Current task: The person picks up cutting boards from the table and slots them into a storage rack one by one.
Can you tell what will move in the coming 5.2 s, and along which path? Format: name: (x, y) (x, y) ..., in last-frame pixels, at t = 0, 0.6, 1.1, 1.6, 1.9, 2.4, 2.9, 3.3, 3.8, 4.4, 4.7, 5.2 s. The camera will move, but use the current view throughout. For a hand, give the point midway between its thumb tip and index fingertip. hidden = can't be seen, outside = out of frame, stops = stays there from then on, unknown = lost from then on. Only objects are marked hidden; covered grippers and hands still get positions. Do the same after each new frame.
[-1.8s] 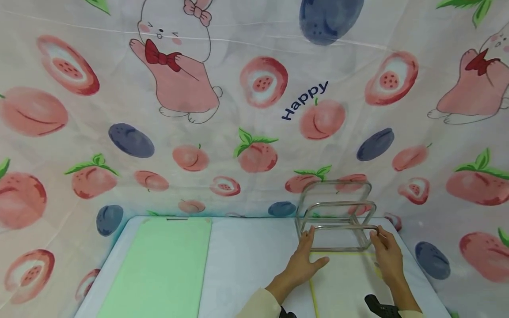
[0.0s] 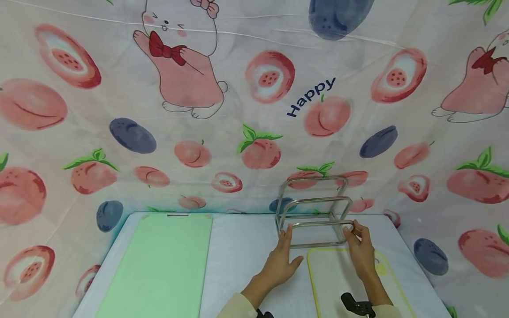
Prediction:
metal wire rack: (313, 213) (305, 213) (297, 214) (289, 214) (282, 215) (275, 217) (267, 221) (264, 223) (261, 228) (259, 234) stops
left hand: (297, 239) (289, 242) (281, 243) (272, 244) (266, 247) (260, 252) (254, 259) (249, 261) (238, 262) (230, 261) (227, 263) (225, 266)
right hand: (351, 223) (341, 224) (333, 224) (324, 224) (318, 225) (312, 226) (306, 229) (302, 232) (300, 242) (294, 256) (292, 254) (290, 258)

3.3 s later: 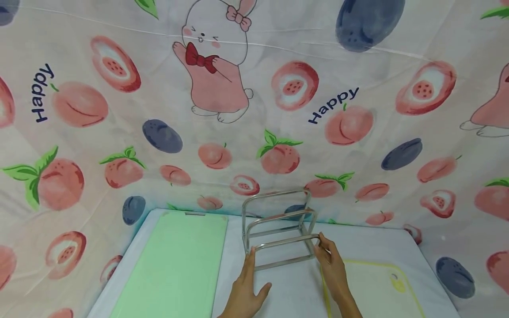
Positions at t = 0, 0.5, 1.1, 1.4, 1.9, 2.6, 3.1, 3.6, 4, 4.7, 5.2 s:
metal wire rack: (279, 227) (276, 233) (274, 237) stops
left hand: (263, 263) (253, 263) (245, 262) (243, 263) (240, 267) (171, 251) (144, 254) (147, 258) (147, 259) (143, 259) (135, 254)
right hand: (318, 239) (315, 249) (309, 262) (307, 260) (305, 264) (250, 287) (221, 287) (215, 282) (219, 276) (215, 271) (214, 264)

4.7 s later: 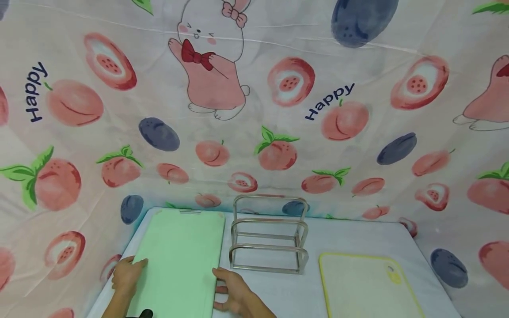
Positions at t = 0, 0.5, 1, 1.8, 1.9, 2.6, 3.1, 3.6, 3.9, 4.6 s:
green cutting board: (175, 268) (173, 261) (169, 247) (164, 238) (163, 238) (160, 227) (156, 225) (152, 228) (150, 231) (153, 221)
left hand: (142, 257) (134, 253) (128, 240) (120, 230) (120, 230) (114, 227) (110, 232) (107, 239) (110, 244) (116, 238)
right hand: (215, 268) (214, 261) (214, 249) (210, 245) (210, 245) (212, 237) (212, 230) (213, 219) (212, 217) (214, 212)

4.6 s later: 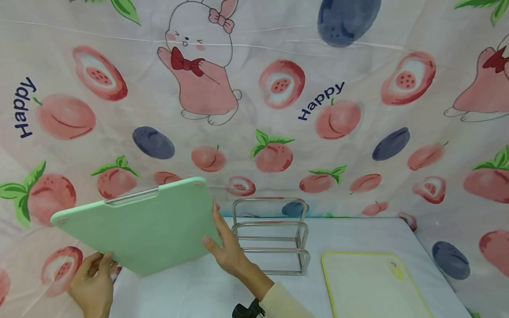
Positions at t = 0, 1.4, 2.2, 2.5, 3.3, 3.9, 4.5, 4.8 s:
green cutting board: (150, 230) (196, 205) (215, 200) (221, 199) (239, 198) (252, 199) (263, 201) (268, 202)
left hand: (113, 249) (159, 220) (175, 211) (180, 209) (196, 207) (209, 208) (218, 207) (223, 207)
right hand: (212, 218) (253, 196) (268, 190) (274, 191) (289, 192) (303, 193) (315, 196) (320, 197)

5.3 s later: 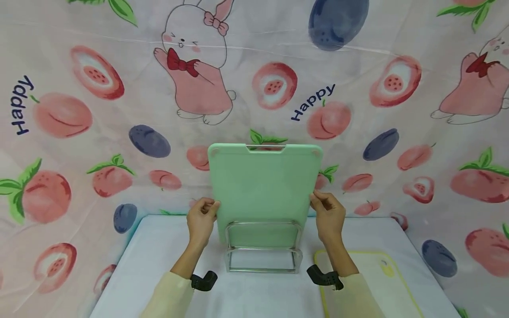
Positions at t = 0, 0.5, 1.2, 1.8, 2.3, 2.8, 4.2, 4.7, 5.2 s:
left hand: (220, 202) (223, 200) (224, 196) (225, 195) (224, 197) (233, 214) (327, 299) unknown
right hand: (312, 194) (315, 191) (313, 186) (312, 185) (313, 188) (332, 208) unknown

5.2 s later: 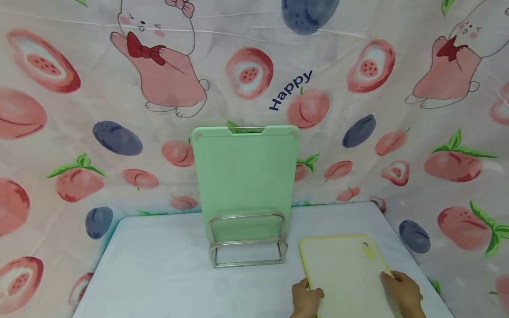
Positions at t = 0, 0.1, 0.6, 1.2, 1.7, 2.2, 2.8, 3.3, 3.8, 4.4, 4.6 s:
yellow-rimmed white cutting board: (352, 279) (352, 279) (359, 273) (356, 265) (358, 257) (357, 252) (358, 249) (358, 238) (361, 219) (352, 211) (342, 210)

